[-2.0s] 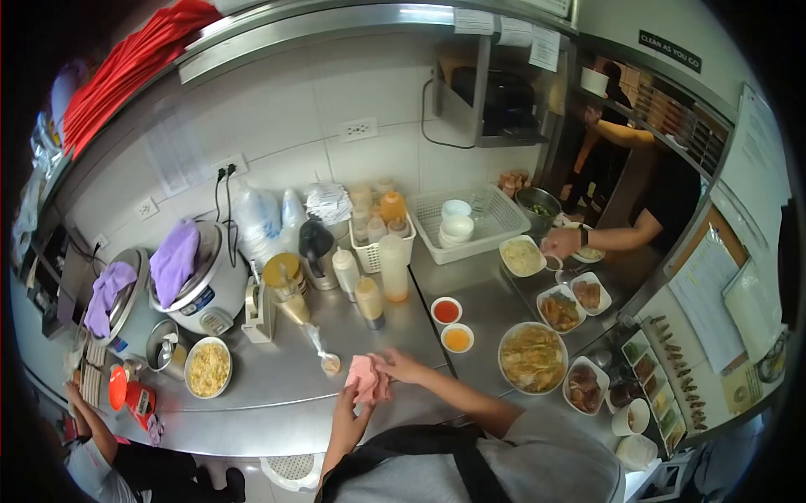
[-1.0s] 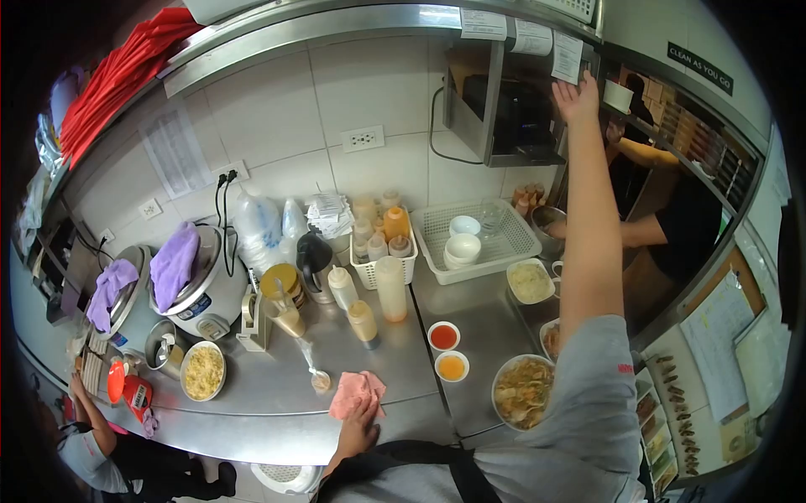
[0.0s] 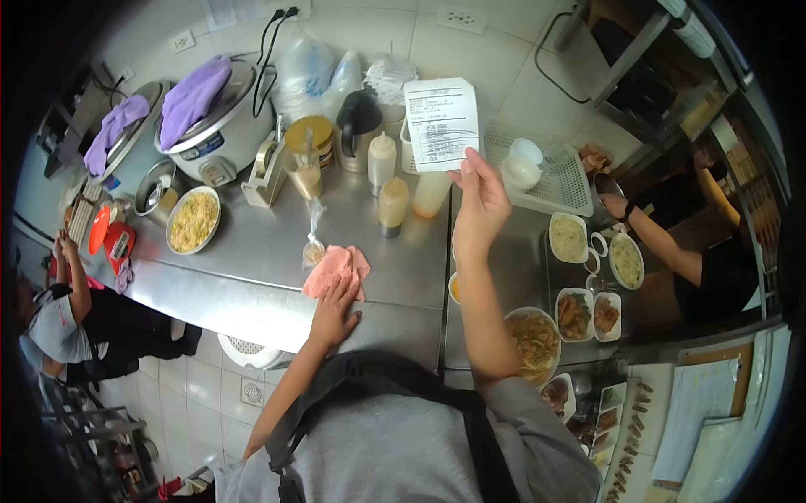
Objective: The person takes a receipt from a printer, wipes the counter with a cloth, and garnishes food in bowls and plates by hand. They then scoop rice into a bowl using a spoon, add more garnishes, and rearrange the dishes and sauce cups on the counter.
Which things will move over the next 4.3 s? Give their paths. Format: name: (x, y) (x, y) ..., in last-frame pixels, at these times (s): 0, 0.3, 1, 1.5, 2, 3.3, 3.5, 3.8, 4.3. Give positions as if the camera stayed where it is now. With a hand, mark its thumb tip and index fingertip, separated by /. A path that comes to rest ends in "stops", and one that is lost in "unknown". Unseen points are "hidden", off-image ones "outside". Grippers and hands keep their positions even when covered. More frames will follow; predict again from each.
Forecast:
pink cloth: (336, 272) (338, 274) (342, 271) (336, 274) (333, 272) (311, 270) stops
white paper receipt: (442, 124) (452, 130) (662, 71) (731, 72) (477, 155) (354, 259) (359, 268) (370, 268) (721, 72)
left hand: (359, 316)/(357, 282) (360, 320)/(359, 285) (359, 322)/(355, 287) (357, 323)/(355, 289) (355, 318)/(352, 285) (368, 319)/(367, 291) (368, 319)/(369, 289) (367, 320)/(373, 293) (313, 318)/(316, 298)
right hand: (467, 166)/(467, 151) (474, 173)/(476, 156) (673, 45)/(667, 29) (728, 88)/(720, 73) (502, 185)/(494, 150) (356, 287)/(357, 285) (381, 278)/(382, 276) (380, 270)/(384, 260) (716, 88)/(723, 80)

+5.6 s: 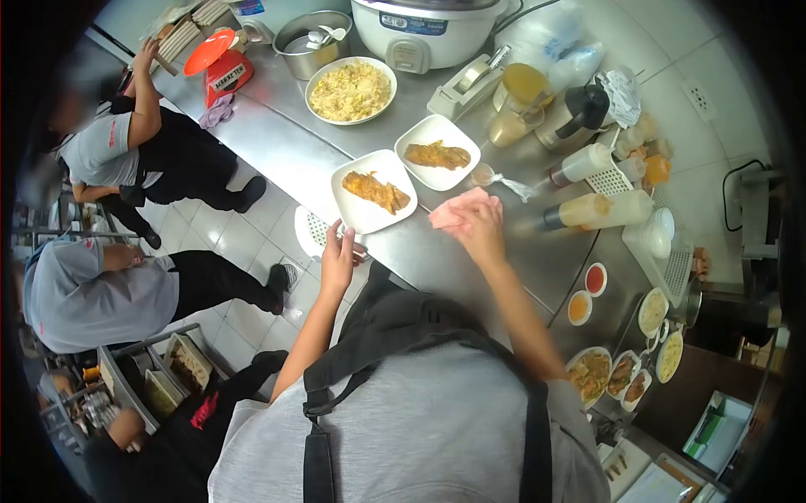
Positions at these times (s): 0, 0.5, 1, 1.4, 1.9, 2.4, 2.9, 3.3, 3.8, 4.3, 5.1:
pink cloth: (458, 210) (474, 214) (513, 248) stops
white square plate of sliced golden fried meat: (374, 191) (401, 231) (447, 242) (452, 249) (517, 385) (511, 462) stops
white square plate of browned fried meat: (437, 152) (437, 152) (437, 152) (442, 153) (444, 209) (519, 412) (528, 424) stops
left hand: (351, 232)/(345, 224) (383, 208)/(390, 196) (428, 223)/(433, 214) (398, 149)/(397, 156) (411, 186)/(414, 187) (514, 390)/(516, 388) (535, 350)/(542, 341) (536, 345)/(547, 336) stops
right hand: (453, 224)/(462, 211) (466, 213)/(469, 212) (515, 240)/(524, 235) (464, 280)/(467, 276) (504, 413)/(509, 401) (494, 479)/(495, 469) outside outside outside outside outside

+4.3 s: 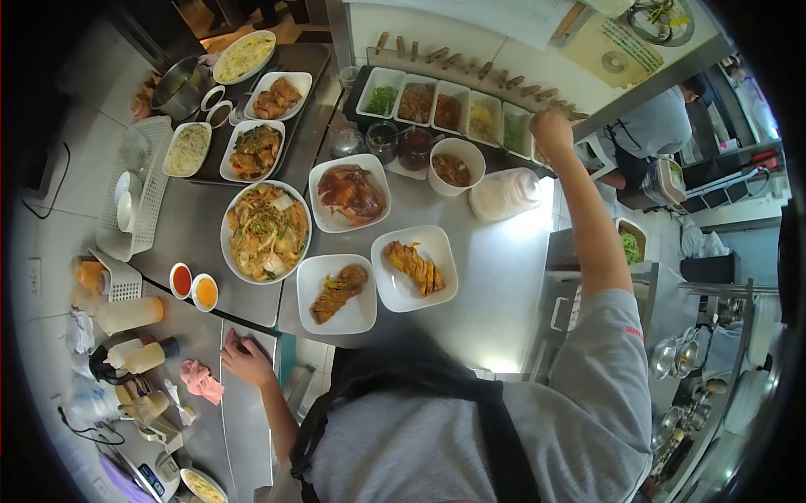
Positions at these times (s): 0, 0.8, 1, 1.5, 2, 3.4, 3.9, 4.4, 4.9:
left hand: (243, 342)/(232, 333) (243, 341)/(231, 332) (242, 342)/(230, 333) (243, 344)/(231, 335) (242, 344)/(231, 335) (355, 336)/(360, 322) (257, 363)/(244, 350) stops
right hand: (536, 121)/(538, 123) (528, 131)/(530, 125) (528, 121)/(529, 117) (531, 128)/(535, 127) (434, 269)/(437, 263) (537, 136)/(540, 130) (511, 133)/(512, 127) (535, 113)/(534, 112) (528, 124)/(532, 124)

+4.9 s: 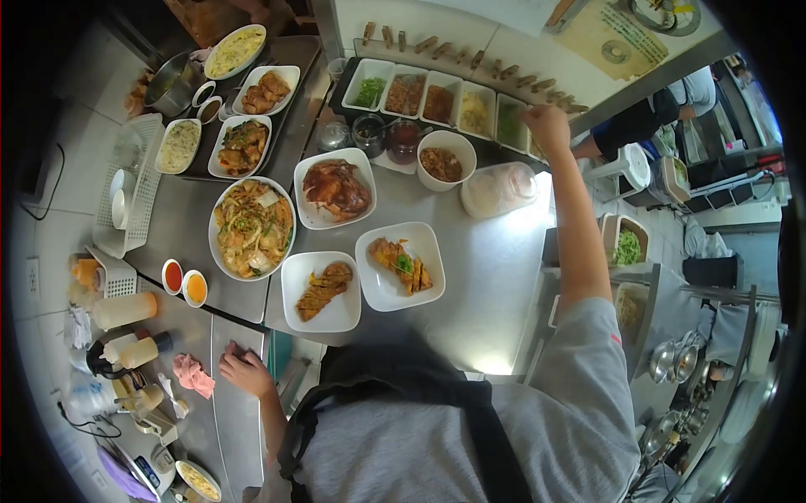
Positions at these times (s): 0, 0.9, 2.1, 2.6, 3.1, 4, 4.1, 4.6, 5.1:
pink cloth: (193, 375) (193, 375) (193, 375) (193, 375) (193, 375) (229, 369) (230, 370) (213, 376) (207, 367)
left hand: (244, 357)/(231, 344) (243, 356)/(230, 346) (239, 359)/(228, 350) (282, 353)/(273, 343) (231, 355)/(227, 353) (209, 409)/(202, 395) (209, 409)/(205, 393) (197, 405)/(190, 396) (220, 393)/(204, 379)
right hand: (523, 116)/(527, 116) (536, 114)/(534, 109) (323, 291)/(308, 277) (332, 308)/(326, 299) (369, 317)/(368, 310) (212, 394)/(205, 386) (212, 399)/(207, 395) (208, 408)/(200, 398) (472, 286)/(468, 276)

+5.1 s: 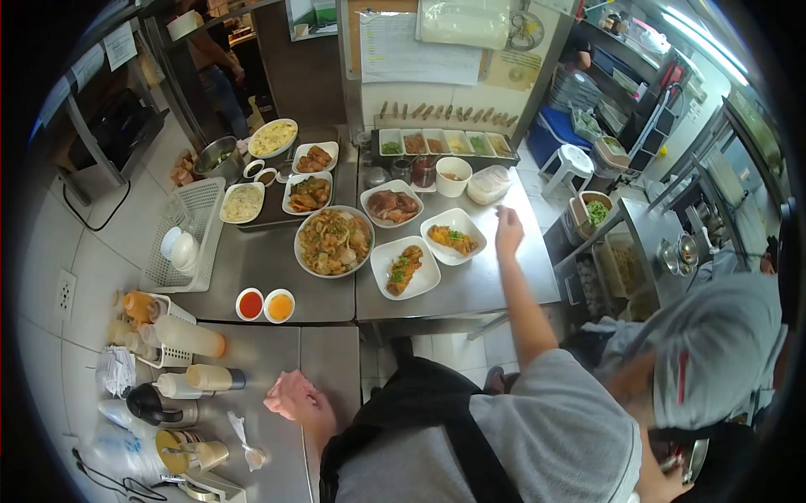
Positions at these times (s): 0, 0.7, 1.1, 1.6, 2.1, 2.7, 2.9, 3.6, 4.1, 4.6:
left hand: (320, 394)/(303, 375) (364, 383)/(365, 357) (363, 383)/(366, 362) stops
right hand: (502, 210)/(497, 212) (527, 258)/(543, 256) stops

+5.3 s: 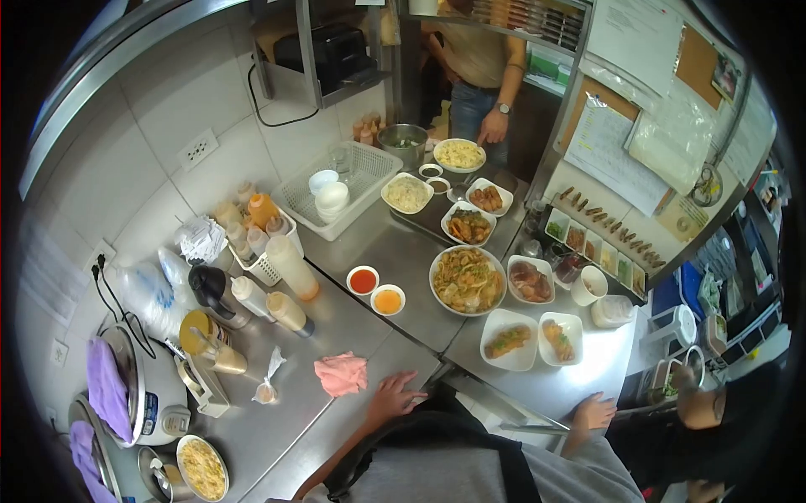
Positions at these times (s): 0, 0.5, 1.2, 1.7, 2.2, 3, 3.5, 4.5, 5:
left hand: (413, 403)/(423, 394) (414, 403)/(425, 394) (401, 397)/(402, 389) (331, 383)/(329, 385) (314, 380)/(305, 389) (358, 375)/(348, 372) (335, 367)/(329, 369) (334, 364)/(330, 367) (329, 367)/(324, 365)

